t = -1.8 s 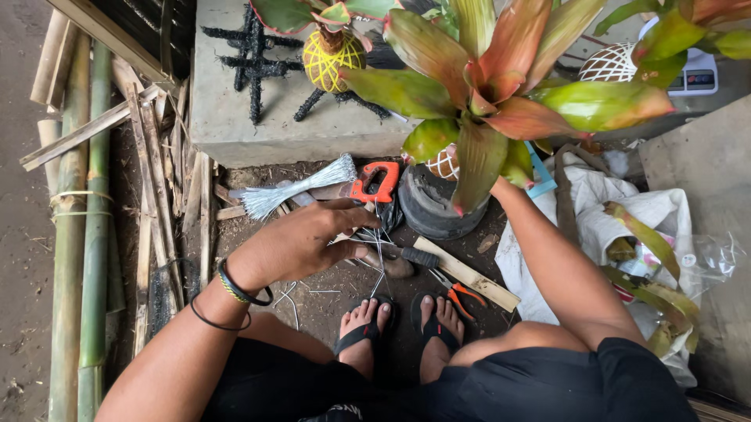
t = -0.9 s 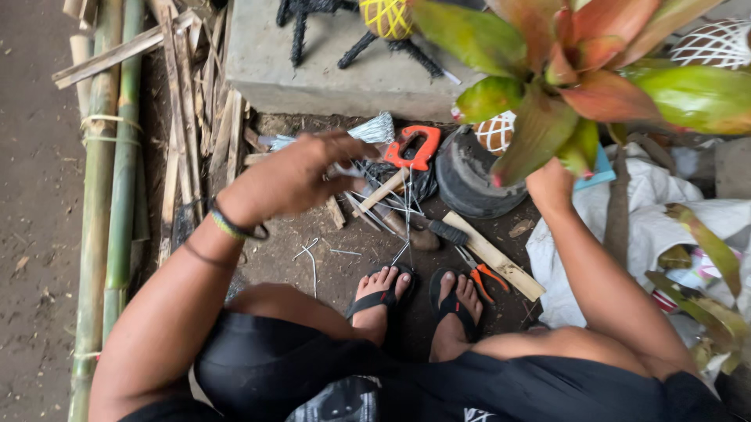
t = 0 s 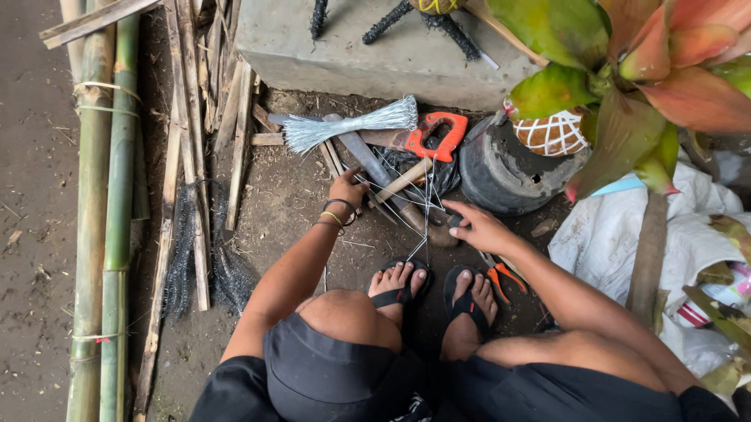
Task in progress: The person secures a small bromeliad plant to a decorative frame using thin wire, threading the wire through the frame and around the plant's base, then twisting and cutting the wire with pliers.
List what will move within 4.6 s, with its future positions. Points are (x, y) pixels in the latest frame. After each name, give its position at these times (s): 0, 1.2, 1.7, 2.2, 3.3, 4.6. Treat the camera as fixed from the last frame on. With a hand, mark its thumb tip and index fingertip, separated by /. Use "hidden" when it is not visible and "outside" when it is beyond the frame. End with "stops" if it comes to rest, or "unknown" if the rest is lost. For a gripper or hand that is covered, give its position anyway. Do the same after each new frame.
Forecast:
thin wire hanger: (411, 202) (436, 226) (439, 219) (431, 209) (414, 223) (424, 215)
left hand: (367, 185)/(358, 167) (372, 182)/(369, 175) (394, 182)/(392, 180) (373, 166)/(371, 161) (346, 152)/(344, 148) (357, 162)/(356, 158)
right hand: (451, 233)/(444, 203) (481, 259)/(475, 249) (476, 239)/(469, 237) (464, 221)/(463, 206) (457, 247)/(457, 242) (468, 219)/(469, 199)

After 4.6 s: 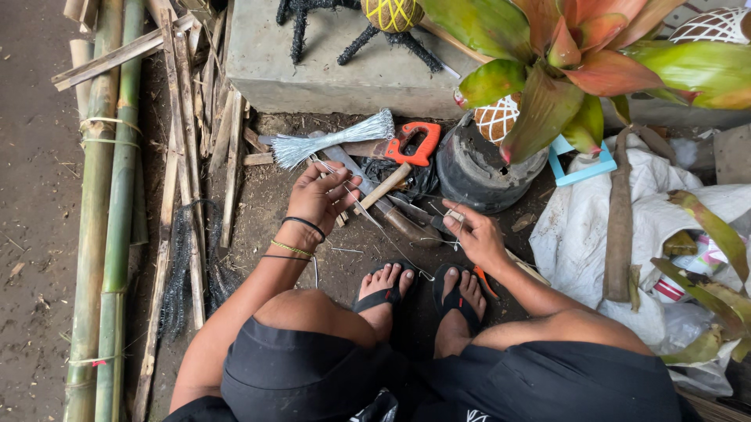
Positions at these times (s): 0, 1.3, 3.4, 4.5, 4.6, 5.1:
thin wire hanger: (399, 211) (436, 80) (682, 10) (643, 35) (656, 40) (650, 45)
left hand: (339, 172)/(338, 169) outside unknown
right hand: (444, 219)/(445, 202) (520, 226)/(489, 211) (642, 137)/(648, 126) (604, 159)/(610, 152) (616, 162)/(620, 155) (588, 178)/(593, 171)

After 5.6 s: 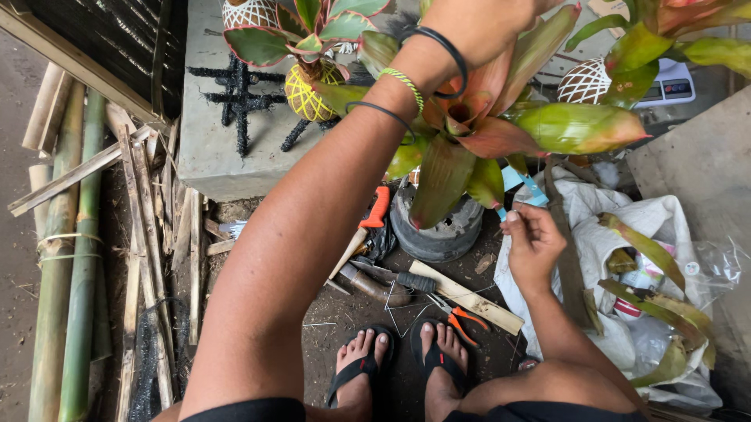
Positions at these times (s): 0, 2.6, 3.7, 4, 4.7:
thin wire hanger: (522, 105) (510, 94) (482, 104) (500, 114) (474, 106)
left hand: (546, 13)/(546, 3) (532, 6)/(524, 10) (489, 44)/(495, 20) (521, 53)/(527, 27) (351, 65)/(337, 39)
right hand: (510, 216)/(514, 209) (462, 257)/(467, 249) (459, 219)/(461, 213) stops

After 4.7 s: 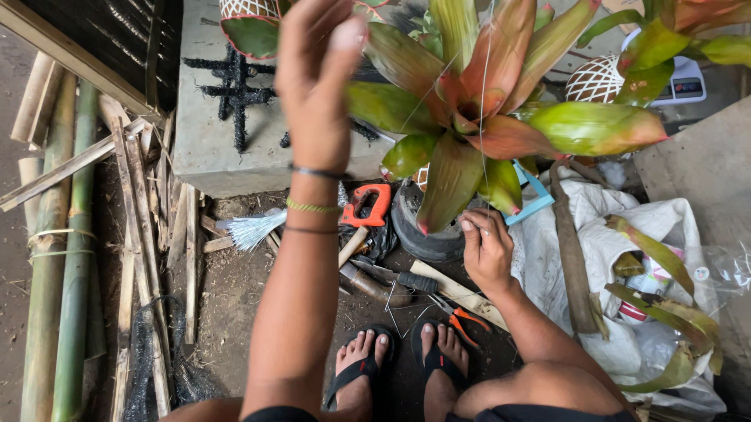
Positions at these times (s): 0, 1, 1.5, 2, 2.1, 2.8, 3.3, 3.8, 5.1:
bromeliad with white-netted root ball: (461, 131) (461, 131) (461, 131) (461, 131) (461, 131) (453, 140) (457, 141) (449, 139) (436, 143)
thin wire hanger: (483, 100) (500, 185) (503, 165) (492, 177) (503, 186) (503, 199) (506, 186) (531, 184) (550, 187)
left hand: (355, 54)/(341, 26) (445, 215)/(433, 193) (439, 195)/(437, 181) (440, 189)/(441, 186) (440, 189)/(438, 183) (418, 184)/(413, 170) (435, 187)/(437, 181) (453, 219)/(441, 173) (450, 193)/(435, 174)
right hand: (466, 219)/(468, 212) (460, 218)/(457, 209) (459, 220)/(454, 214) (444, 212)/(454, 196) (444, 212)/(453, 196) (444, 215)/(452, 206) (451, 203)/(453, 196) (454, 206)/(457, 195) (447, 188)/(452, 180)

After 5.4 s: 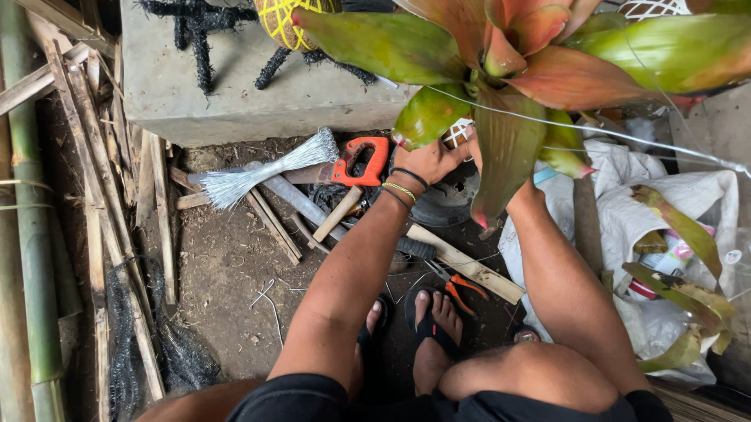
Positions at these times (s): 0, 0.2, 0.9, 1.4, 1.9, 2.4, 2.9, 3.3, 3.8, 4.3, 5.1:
bromeliad with white-netted root ball: (495, 84) (494, 86) (490, 78) (497, 86) (495, 77) (492, 75) (502, 69) (491, 63) (484, 76) (472, 72) (466, 78)
thin wire hanger: (616, 136) (618, 139) (631, 84) (648, 117) (601, 60) (621, 63) (604, 89) (620, 96) (605, 75) (578, 65) (586, 69)
left hand: (473, 141)/(460, 117) (473, 151)/(464, 120) (477, 154)/(456, 112) (481, 149)/(458, 115) (467, 166)/(432, 120) (454, 162)/(453, 112) (457, 151)/(449, 94) (455, 141)/(456, 97) (478, 150)/(459, 126) (463, 151)/(445, 111) (469, 167)/(455, 135)
right hand: (471, 134)/(476, 130) (472, 131)/(477, 123) (487, 145)/(494, 128) (484, 157)/(494, 131) (486, 145)/(487, 129) (465, 155)/(469, 137) (450, 182)/(456, 174) (473, 186)/(481, 185) (490, 180)/(497, 176) (483, 163)/(487, 160) (468, 154)/(472, 153)

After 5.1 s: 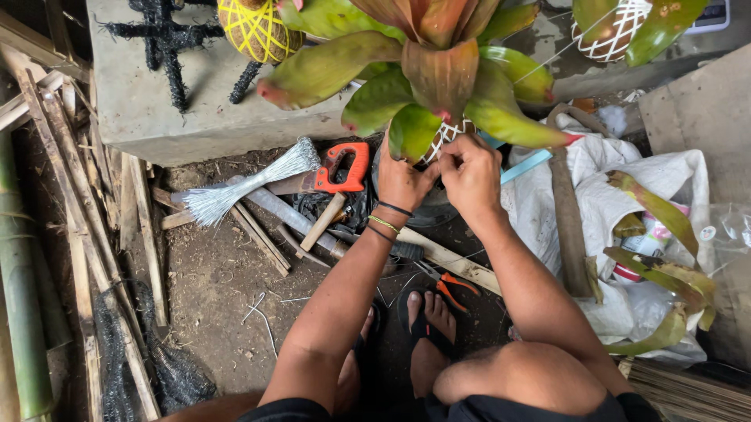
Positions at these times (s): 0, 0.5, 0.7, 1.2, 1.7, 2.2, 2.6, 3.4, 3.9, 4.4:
bromeliad with white-netted root ball: (437, 76) (436, 73) (435, 75) (431, 71) (433, 70) (440, 67) (441, 74) (465, 67) (495, 118) (448, 81)
thin wire hanger: (552, 61) (551, 58) (555, 57) (548, 55) (540, 59) (534, 60) (540, 54) (541, 71) (468, 31) hidden
left hand: (447, 163)/(431, 134) (447, 154)/(431, 123) (451, 161)/(430, 126) (451, 156)/(424, 119) (444, 148)/(414, 115) (437, 143)/(416, 118) (451, 145)/(417, 114) (405, 119)/(404, 103) (428, 181)/(404, 139) (449, 173)/(387, 115)
right hand: (446, 151)/(449, 150) (443, 135)/(451, 127) (444, 129)/(449, 113) (444, 127)/(449, 118) (440, 124)/(440, 109) (441, 122)/(443, 114) (456, 150)/(465, 141) (469, 158)/(496, 113) (489, 124)/(504, 92) (469, 150)/(475, 136)

